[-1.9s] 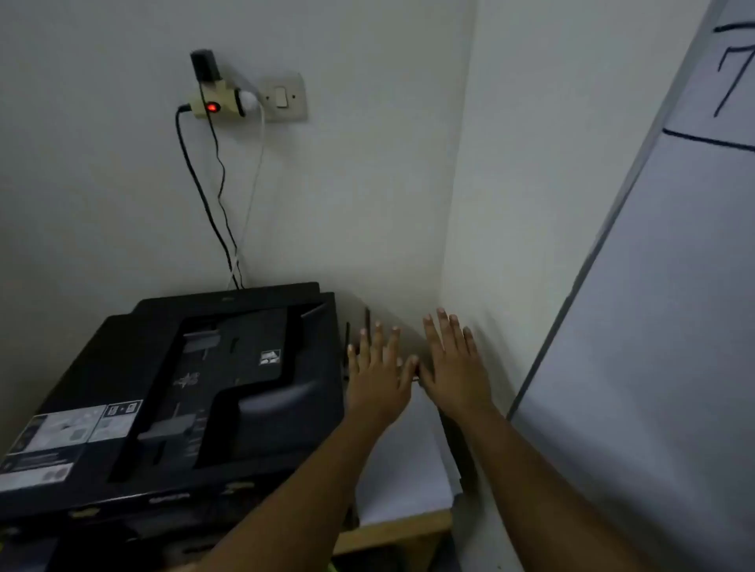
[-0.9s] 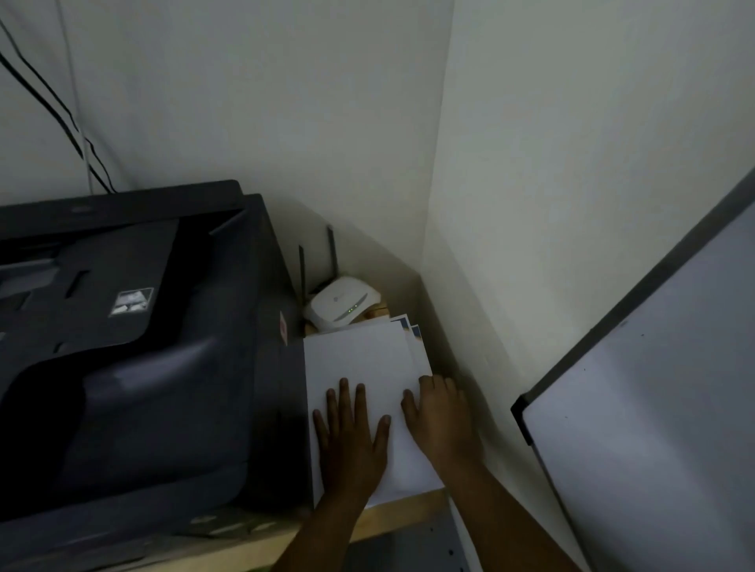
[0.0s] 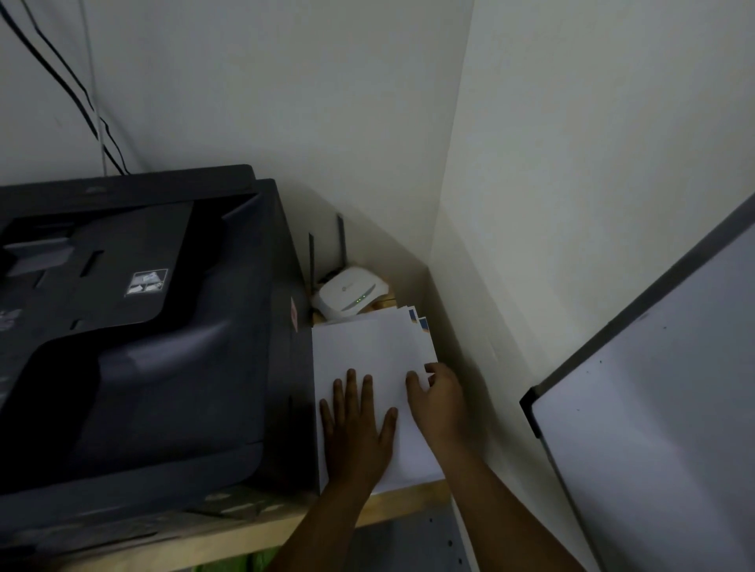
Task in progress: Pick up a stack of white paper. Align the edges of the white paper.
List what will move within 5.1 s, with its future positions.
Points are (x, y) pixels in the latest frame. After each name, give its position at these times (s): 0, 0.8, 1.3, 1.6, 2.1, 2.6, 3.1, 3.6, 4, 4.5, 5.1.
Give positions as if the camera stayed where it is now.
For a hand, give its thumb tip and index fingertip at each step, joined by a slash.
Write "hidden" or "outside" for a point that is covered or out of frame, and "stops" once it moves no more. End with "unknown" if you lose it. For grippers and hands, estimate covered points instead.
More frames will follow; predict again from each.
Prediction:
stack of white paper: (373, 395) (371, 396) (379, 382) (408, 357) (426, 218) (130, 76) outside outside outside outside outside
left hand: (392, 408)/(366, 379) (392, 405)/(364, 370) (381, 386)/(347, 359) (376, 362)/(333, 347) (337, 187)/(295, 228) outside outside outside outside outside outside
right hand: (411, 371)/(421, 370) (410, 372)/(413, 361) (420, 366)/(422, 353) (457, 346)/(459, 337) (510, 187)/(511, 176) (254, 28)/outside outside outside outside outside outside

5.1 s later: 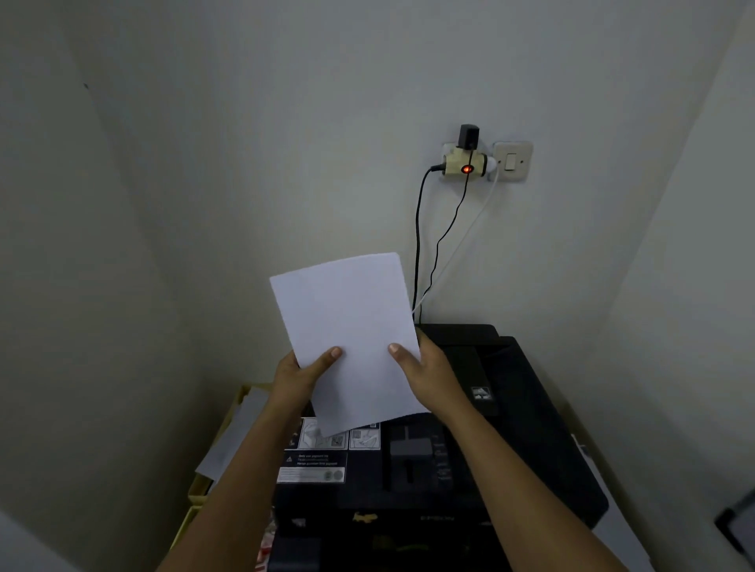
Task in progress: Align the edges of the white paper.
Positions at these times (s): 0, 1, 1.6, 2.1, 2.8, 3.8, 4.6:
stack of white paper: (352, 342) (358, 342) (343, 369) (342, 368) (341, 368) (337, 367) (377, 369)
left hand: (338, 348)/(327, 339) (317, 316)/(313, 304) (290, 360)/(287, 352) (289, 357)/(287, 347) (293, 368)/(284, 351) (293, 372)/(284, 363) (326, 366)/(321, 352)
right hand: (394, 344)/(393, 326) (401, 338)/(407, 332) (404, 345)/(405, 332) (394, 360)/(398, 344) (393, 360)/(399, 343) (388, 363)/(394, 348) (436, 360)/(440, 337)

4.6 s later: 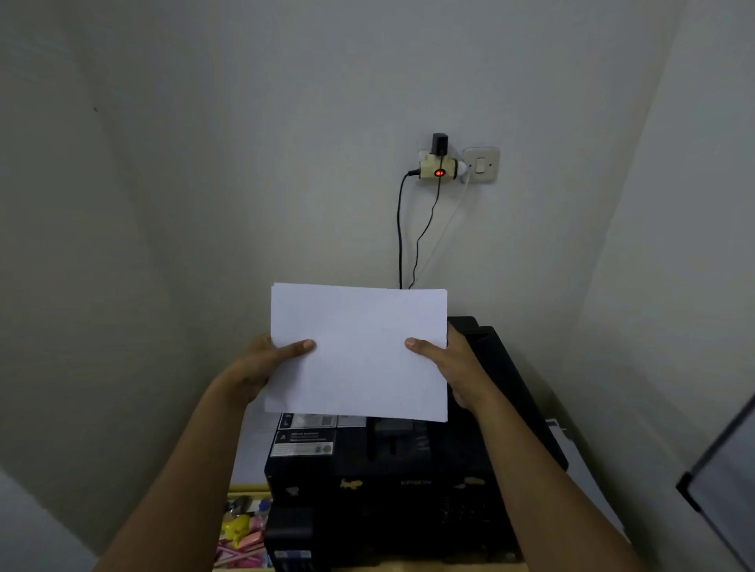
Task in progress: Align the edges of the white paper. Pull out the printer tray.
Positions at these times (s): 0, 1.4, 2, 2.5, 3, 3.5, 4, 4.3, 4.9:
stack of white paper: (359, 350) (450, 442) (427, 535) (413, 530) (418, 565) outside outside outside outside
black printer paper tray: hidden hidden hidden hidden hidden hidden (427, 560) (427, 560) (397, 564)
left hand: (313, 348)/(309, 339) (418, 449)/(397, 420) (392, 476)/(379, 463) (386, 476)/(374, 466) (391, 545)/(382, 513) outside/(350, 571) outside outside outside
right hand: (408, 339)/(413, 320) (573, 441)/(530, 433) (461, 456)/(453, 434) (451, 481)/(444, 470) (458, 528)/(458, 503) outside/(420, 542) outside/(429, 567) (441, 561)/(440, 555) (421, 543)/(422, 543)

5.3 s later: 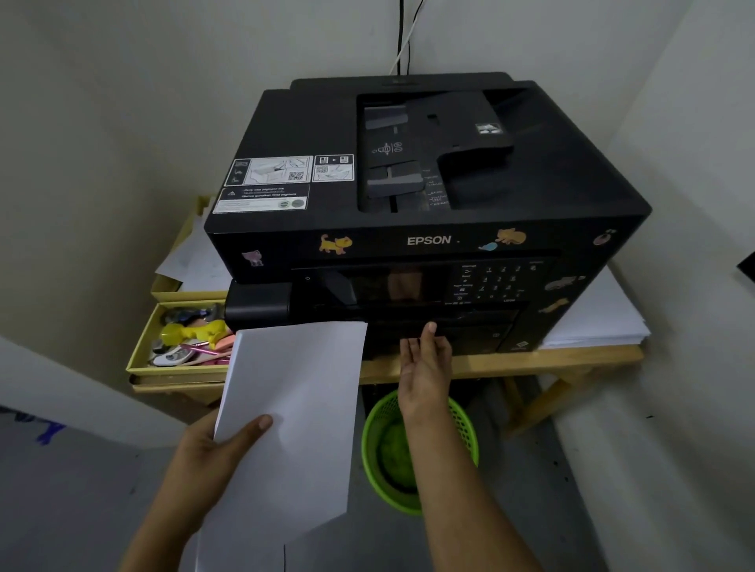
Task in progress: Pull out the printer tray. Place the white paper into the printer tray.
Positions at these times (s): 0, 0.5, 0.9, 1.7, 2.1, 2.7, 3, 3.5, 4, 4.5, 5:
stack of white paper: (284, 434) (288, 434) (279, 434) (291, 447) (297, 451) (316, 453) (312, 461) (309, 474) (346, 464) (370, 457) (408, 449)
black printer paper tray: (395, 340) (397, 338) (397, 341) (412, 376) (414, 379) (417, 378) (419, 390) (417, 401) (526, 392) stops
left hand: (266, 418)/(263, 408) (268, 420)/(265, 408) (257, 417)/(253, 407) (266, 424)/(259, 411) (274, 427)/(265, 412) (295, 427)/(282, 414) (291, 437)/(279, 419) (285, 451)/(277, 428) (316, 443)/(310, 418) (334, 442)/(328, 417) (377, 425)/(358, 400)
right hand: (428, 326)/(423, 331) (428, 325)/(426, 338) (426, 335)/(430, 353) (437, 400)/(434, 414) (518, 388)/(537, 403) (527, 379)/(529, 365) (536, 402)/(534, 385) (538, 418)/(541, 395) (464, 409)/(454, 393) (453, 428)/(450, 410) (461, 416)/(475, 372)

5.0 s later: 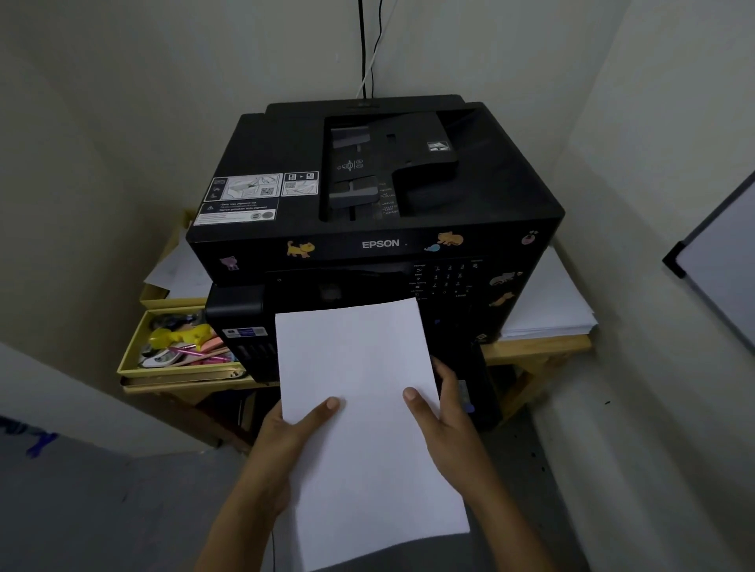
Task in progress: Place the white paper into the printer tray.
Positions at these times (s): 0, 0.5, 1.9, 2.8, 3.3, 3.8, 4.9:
stack of white paper: (366, 422) (361, 425) (361, 423) (372, 418) (381, 410) (416, 422) (406, 412)
stack of white paper: hidden hidden hidden (283, 371) (286, 441) (289, 455) (246, 461)
left hand: (337, 402)/(324, 384) (335, 407)/(323, 390) (329, 412)/(321, 395) (293, 390)/(311, 390) (277, 394)/(298, 395) (246, 408)/(261, 415) (193, 412)/(214, 427)
right hand: (410, 392)/(425, 356) (415, 397)/(428, 365) (408, 394)/(407, 376) (418, 392)/(416, 368) (432, 387)/(428, 370) (458, 395)/(454, 382) (438, 383)/(434, 382)

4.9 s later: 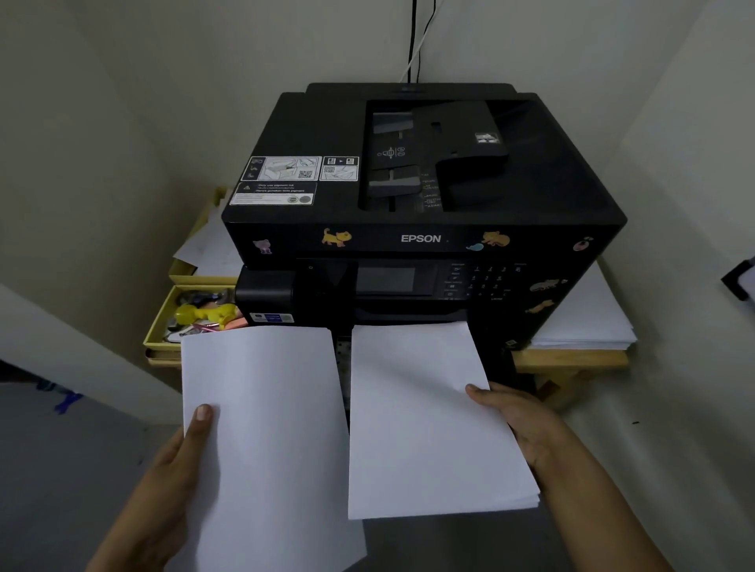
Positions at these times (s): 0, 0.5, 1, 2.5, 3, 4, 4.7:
stack of white paper: (429, 415) (423, 406) (422, 402) (412, 359) (411, 358) (417, 353) (428, 343)
stack of white paper: (267, 451) (265, 448) (263, 450) (273, 443) (273, 443) (347, 448) (360, 444)
left hand: (219, 397)/(236, 412) (206, 402)/(230, 410) (202, 407)/(229, 415) (218, 400)/(242, 404) (216, 397)/(237, 405) (346, 381)/(347, 393) (367, 352)/(361, 373)
right hand: (465, 389)/(461, 387) (455, 378)/(450, 377) (458, 377)/(453, 374) (439, 328)/(440, 333) (454, 376)/(459, 363) (462, 379)/(463, 365) (465, 379)/(463, 367)

